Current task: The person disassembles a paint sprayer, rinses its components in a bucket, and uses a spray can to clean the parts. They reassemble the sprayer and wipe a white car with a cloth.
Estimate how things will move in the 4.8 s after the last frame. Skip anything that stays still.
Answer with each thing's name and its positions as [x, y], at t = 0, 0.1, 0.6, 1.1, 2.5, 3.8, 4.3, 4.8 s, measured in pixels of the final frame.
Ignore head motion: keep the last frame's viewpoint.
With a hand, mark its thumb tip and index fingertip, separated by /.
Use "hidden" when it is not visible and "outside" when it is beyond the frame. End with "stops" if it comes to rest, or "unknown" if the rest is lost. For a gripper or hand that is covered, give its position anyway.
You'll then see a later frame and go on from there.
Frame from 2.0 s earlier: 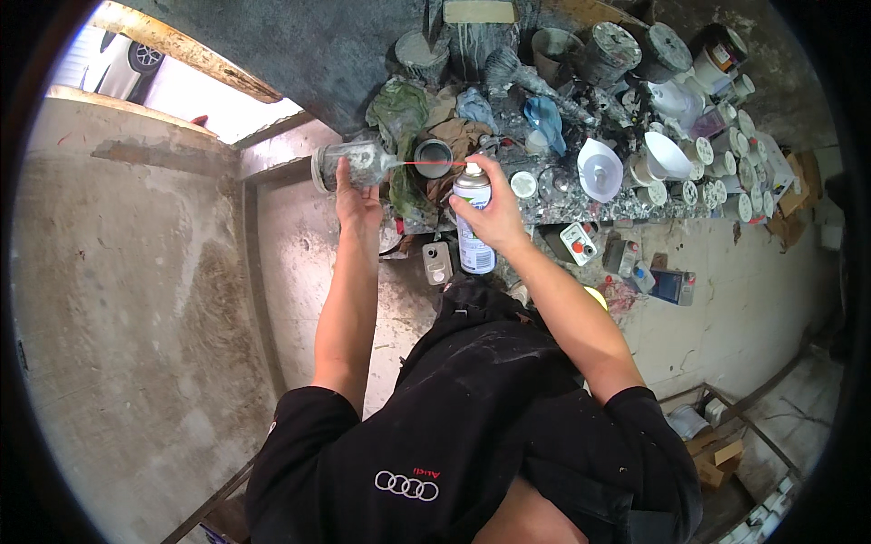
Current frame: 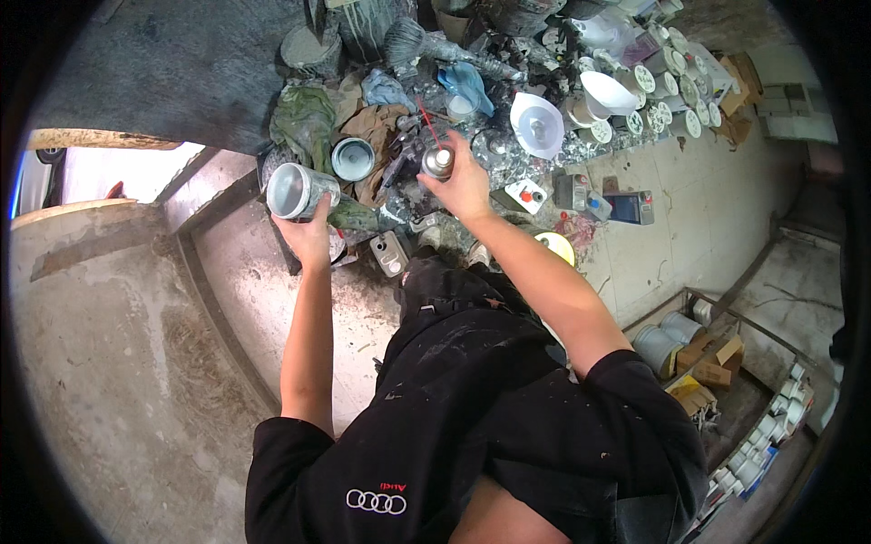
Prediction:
translucent paint sprayer cup: [302, 192] [305, 190] [348, 170] [407, 155] [326, 69] outside outside outside
metal spray gun body: [404, 152] [404, 152] [404, 152] hidden [311, 191] [357, 113] [418, 94] [454, 102]
aerosol can with red straw: [440, 163] [436, 168] [429, 179] hidden [428, 182] stops
left hand: [326, 193]/[284, 187] [330, 192]/[287, 188] [379, 181]/[328, 163] [358, 183]/[361, 165] [318, 211]/[315, 208] [367, 157]/[358, 129] [442, 139]/[433, 108] [483, 144]/[476, 113]
right hand: [424, 177]/[452, 132] [420, 181]/[444, 136] [419, 194]/[446, 144] [388, 188]/[422, 129] [321, 114]/[334, 53] [467, 59]/outside unknown

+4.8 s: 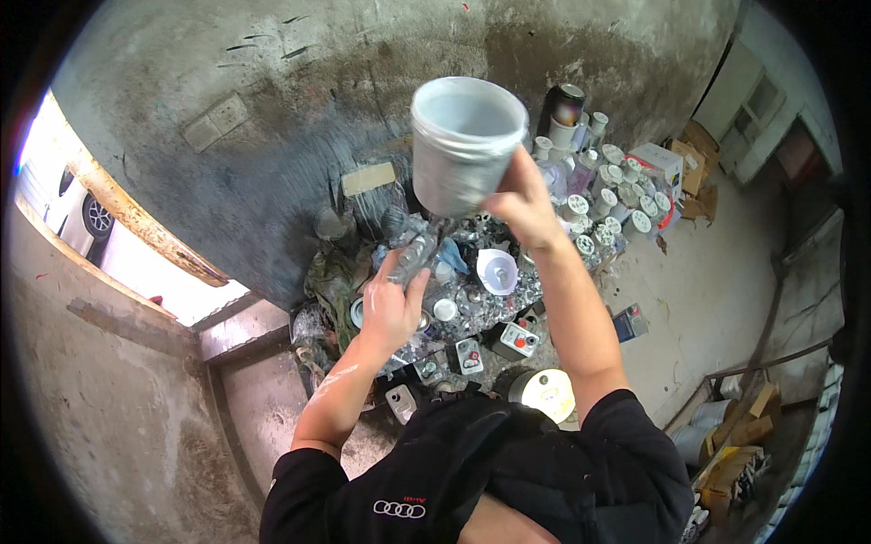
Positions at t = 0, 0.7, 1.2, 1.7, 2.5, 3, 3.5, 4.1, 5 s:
translucent paint sprayer cup: [464, 147] [434, 191] [331, 288] [337, 322] [351, 310] [352, 305] [339, 303] [331, 303] [319, 296]
metal spray gun body: [415, 256] [409, 281] [359, 353] [342, 378] [349, 365] [352, 363] [346, 363] [346, 369] [337, 361]
aerosol can with red straw: [418, 322] [418, 322] [415, 321] [431, 308] [389, 307] [388, 303] stops
left hand: [425, 273]/[422, 257] [413, 301]/[408, 316] [380, 368]/[349, 337] [346, 394]/[317, 367] [351, 379]/[320, 352] [353, 378]/[323, 350] [352, 374]/[330, 347] [356, 381]/[345, 350] [352, 377]/[363, 345]
right hand: [477, 202]/[476, 125] [456, 216]/[408, 168] [406, 335]/[419, 288] [444, 287]/[448, 253] [382, 299]/[384, 271] [380, 289]/[385, 260] [384, 289]/[390, 262] [383, 283]/[390, 257] [381, 282]/[389, 255]

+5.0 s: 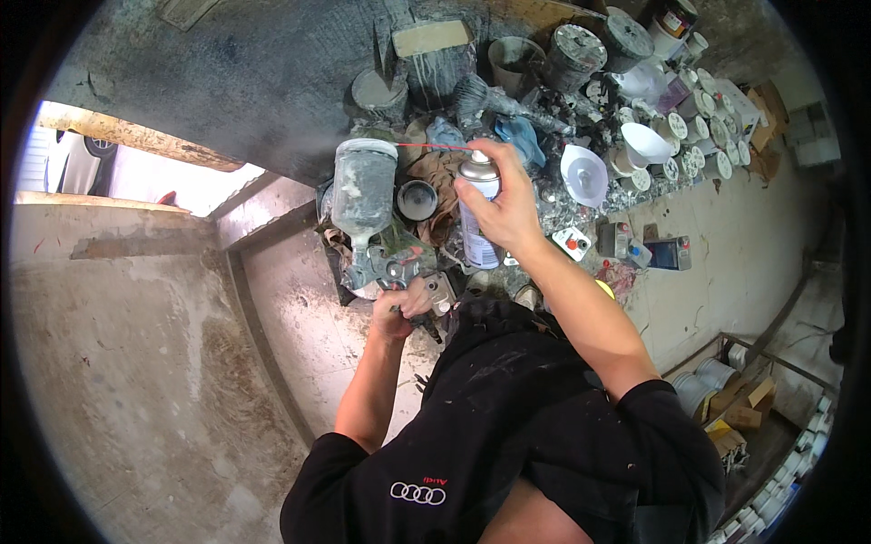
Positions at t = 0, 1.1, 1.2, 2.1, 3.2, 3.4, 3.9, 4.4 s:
translucent paint sprayer cup: [363, 188] [359, 187] [361, 187] [394, 170] [399, 180] [404, 179] [419, 125] [442, 143]
metal spray gun body: [385, 272] [400, 272] [403, 271] [414, 250] [380, 241] [385, 239] [449, 182] [472, 191]
aerosol can with red straw: [479, 212] [464, 214] [468, 215] [495, 203] [483, 208] [487, 208] [561, 266] [559, 259]
left hand: [405, 295]/[419, 250] [388, 299]/[418, 241] [385, 297]/[416, 239] [425, 273]/[394, 242] [398, 282]/[400, 243] [398, 279]/[399, 239] [441, 201]/[426, 183] [466, 212]/[445, 190]
right hand: [459, 181]/[473, 144] [443, 190]/[458, 153] [448, 187]/[462, 152] [477, 170]/[490, 139] [460, 193]/[471, 158] [465, 191]/[479, 159] [554, 240]/[575, 223] [552, 234]/[571, 220]

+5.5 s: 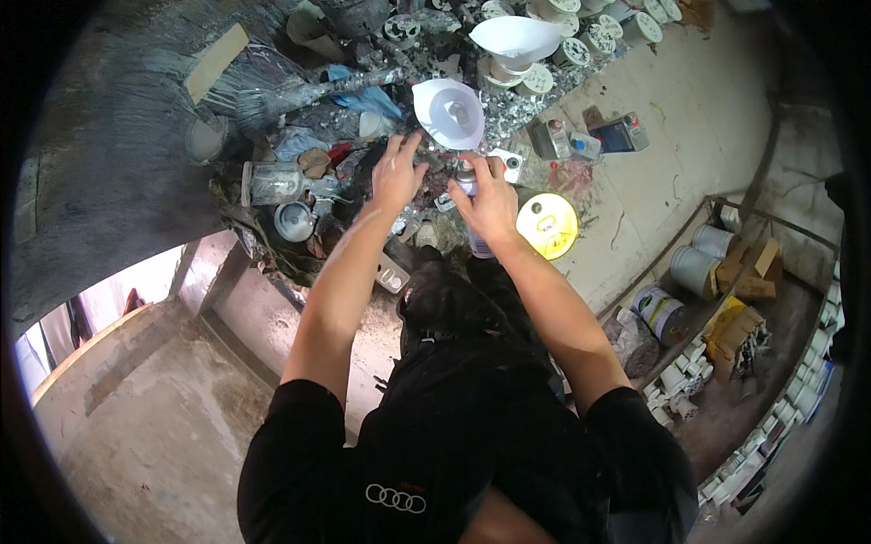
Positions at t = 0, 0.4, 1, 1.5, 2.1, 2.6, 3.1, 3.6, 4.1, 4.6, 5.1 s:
aerosol can with red straw: [472, 208] [473, 210] [470, 218] [468, 227] [491, 241] [496, 245] [469, 246] [467, 262] [459, 254] [460, 263] [260, 262]
round gray cup lid: [294, 222] [294, 222] [294, 222] [294, 222] [294, 222] [294, 222] [300, 216] [296, 220] [221, 202] [189, 139] [188, 232]
small metal sprayer part: hidden [419, 152] [421, 158] [413, 165] [364, 117] hidden hidden hidden hidden hidden hidden
left hand: [422, 162]/[418, 140] [416, 161]/[418, 143] [415, 167]/[424, 151] [408, 174]/[415, 155] [364, 127]/[359, 112] [349, 170]/[335, 153] [321, 228]/[276, 217] [320, 230]/[268, 216] [242, 207]/[186, 206] [198, 151]/[169, 104] [207, 247]/[162, 221]
right hand: [452, 185]/[464, 157] [452, 190]/[465, 162] [449, 197]/[462, 170] [447, 204]/[460, 174] [478, 213]/[496, 185] [489, 214]/[507, 185] [453, 216]/[464, 183] [452, 230]/[465, 197] [444, 224]/[456, 192] [451, 234]/[466, 205] [246, 269]/[233, 234]

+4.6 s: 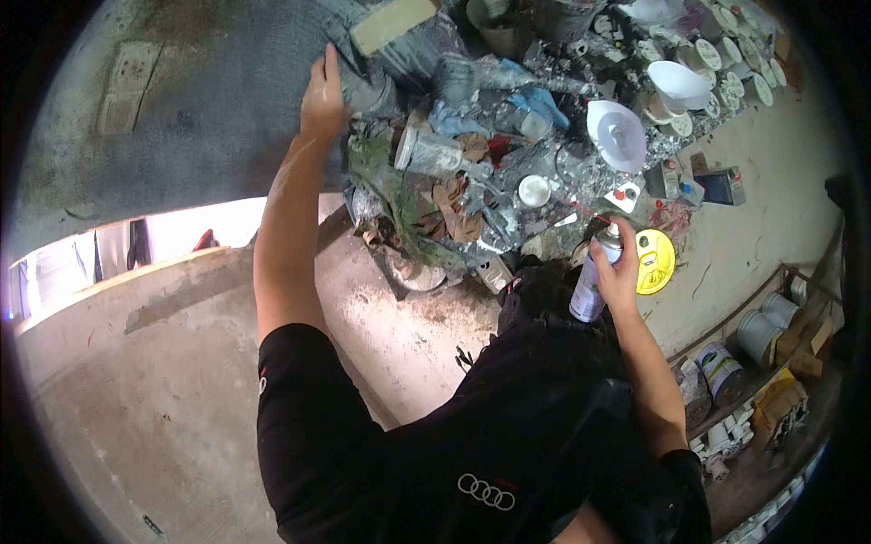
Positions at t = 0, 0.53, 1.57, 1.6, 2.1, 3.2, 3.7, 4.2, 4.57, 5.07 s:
translucent paint sprayer cup: [430, 152] [430, 152] [430, 152] [430, 152] [430, 152] [430, 152] [430, 152] [430, 152] [430, 152] [406, 198]
metal spray gun body: [486, 190] [486, 190] [486, 190] [486, 190] [486, 190] [486, 190] [486, 190] [486, 190] [478, 187] [473, 235]
aerosol can with red straw: [596, 275] [428, 223] [392, 229] [392, 228] [397, 225] [412, 242] [452, 230] [574, 155] [564, 154] [564, 154]
round gray cup lid: [343, 87] [331, 176] [342, 215] [342, 216] [353, 215] [343, 200] [354, 211] [427, 226] stops
left hand: [348, 102]/[330, 45] [343, 198]/[309, 155] [366, 229]/[306, 192] [367, 229]/[307, 192] [376, 226]/[316, 190] [365, 214]/[311, 194] [349, 240]/[329, 208] [463, 235]/[458, 202] [491, 204]/[487, 212] [474, 249]/[467, 242]
right hand: [595, 246]/[611, 222] [407, 228]/[405, 188] [379, 237]/[370, 207] [378, 237]/[370, 207] [381, 235]/[374, 203] [404, 256]/[387, 227] [440, 243]/[434, 208] [554, 162]/[587, 121] [599, 189]/[626, 159] [642, 269]/[641, 267]

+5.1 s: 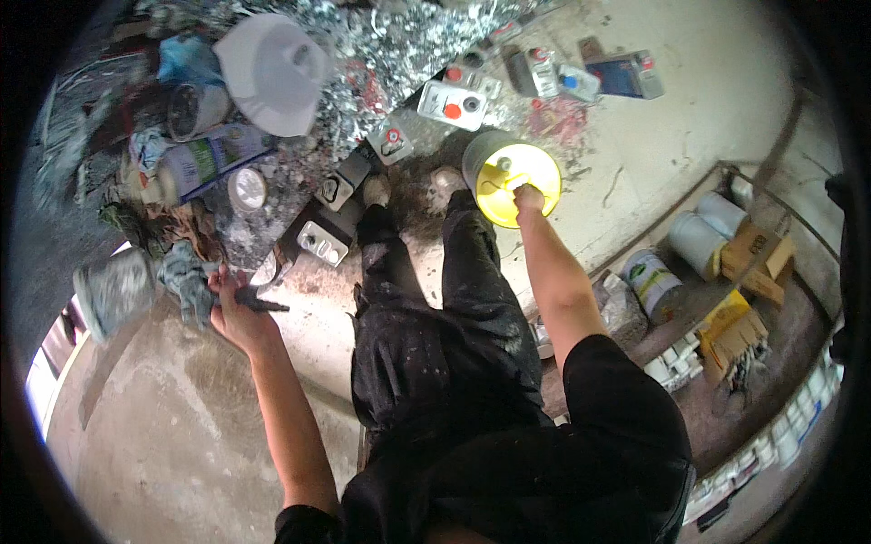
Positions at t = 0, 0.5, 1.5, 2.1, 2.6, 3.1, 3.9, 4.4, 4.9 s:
translucent paint sprayer cup: [117, 291] [271, 313] [395, 273] [391, 258] [407, 230] [398, 234] [194, 343] [134, 369] [125, 456]
metal spray gun body: [197, 283] [331, 341] [400, 293] [394, 280] [397, 265] [372, 269] [224, 371] [165, 388] [154, 398]
round gray cup lid: [181, 272] [181, 272] [181, 272] [181, 272] [181, 272] [181, 272] [177, 274] [111, 442] [116, 511]
white drum with yellow top: [513, 178] [517, 178] [444, 240] [441, 217] [480, 193] [535, 157] [511, 164] stops
left hand: [226, 278]/[217, 274] [349, 328]/[342, 332] [404, 301]/[402, 293] [398, 289]/[398, 284] [402, 276]/[398, 265] [385, 264]/[381, 252] [242, 352]/[235, 348] [184, 371]/[177, 364] [180, 399]/[162, 356]
right hand: [518, 192]/[519, 189] [527, 192]/[526, 187] [424, 255]/[428, 267] [412, 241]/[417, 250] [490, 176]/[486, 187] [552, 151]/[548, 150] [203, 278]/[166, 237] [143, 434]/[87, 406] [146, 504]/[87, 476]

